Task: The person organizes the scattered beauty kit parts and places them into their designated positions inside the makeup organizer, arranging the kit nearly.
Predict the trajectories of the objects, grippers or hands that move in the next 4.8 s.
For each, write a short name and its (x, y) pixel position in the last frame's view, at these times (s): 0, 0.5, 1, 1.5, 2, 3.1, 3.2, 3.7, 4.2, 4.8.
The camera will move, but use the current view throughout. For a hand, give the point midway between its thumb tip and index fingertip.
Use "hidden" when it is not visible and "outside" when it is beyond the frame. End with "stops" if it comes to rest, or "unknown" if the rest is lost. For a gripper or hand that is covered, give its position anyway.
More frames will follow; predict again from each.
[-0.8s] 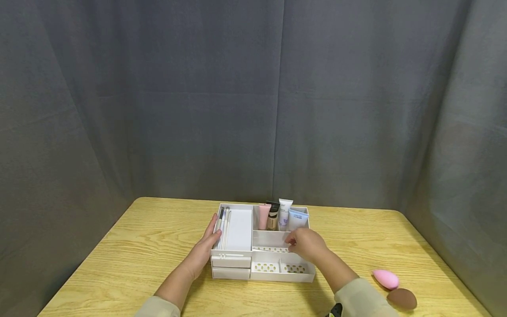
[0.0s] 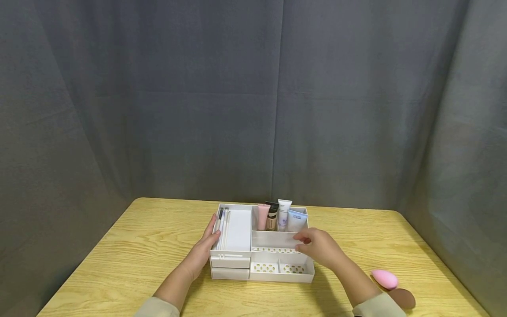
brown makeup sponge: (402, 299) (402, 299) (402, 299) (402, 299) (402, 299) (402, 296) (399, 294) (378, 277) (346, 263) (317, 257)
right hand: (294, 239) (314, 240) (344, 249) (371, 261) (383, 273) (389, 284) (388, 282) (370, 267) (340, 256) (313, 250)

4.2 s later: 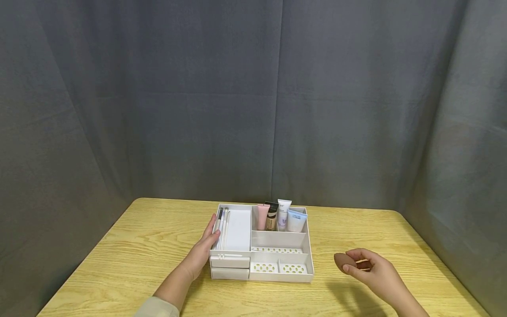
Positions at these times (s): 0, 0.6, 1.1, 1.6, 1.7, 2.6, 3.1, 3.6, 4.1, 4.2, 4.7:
brown makeup sponge: (345, 262) (316, 257) (294, 254) (276, 258) (272, 259) (261, 262) stops
right hand: (339, 256) (313, 250) (292, 248) (276, 252) (272, 253) (261, 257) (260, 257) (268, 254) (283, 250) (287, 249) (307, 247)

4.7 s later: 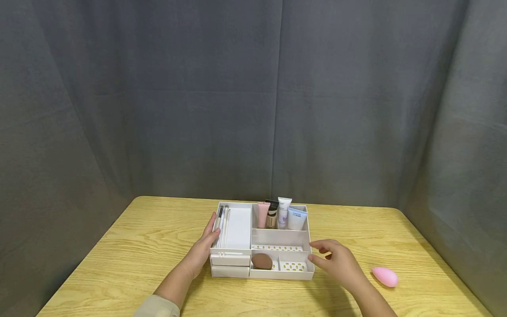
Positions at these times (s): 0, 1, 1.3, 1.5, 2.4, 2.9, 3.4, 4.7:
pink makeup sponge: (385, 276) (385, 276) (385, 276) (385, 276) (385, 275) (382, 272) (371, 265) (313, 251)
right hand: (307, 245) (358, 253) (369, 254) (371, 256) (374, 265) (372, 263) (364, 257) (311, 246)

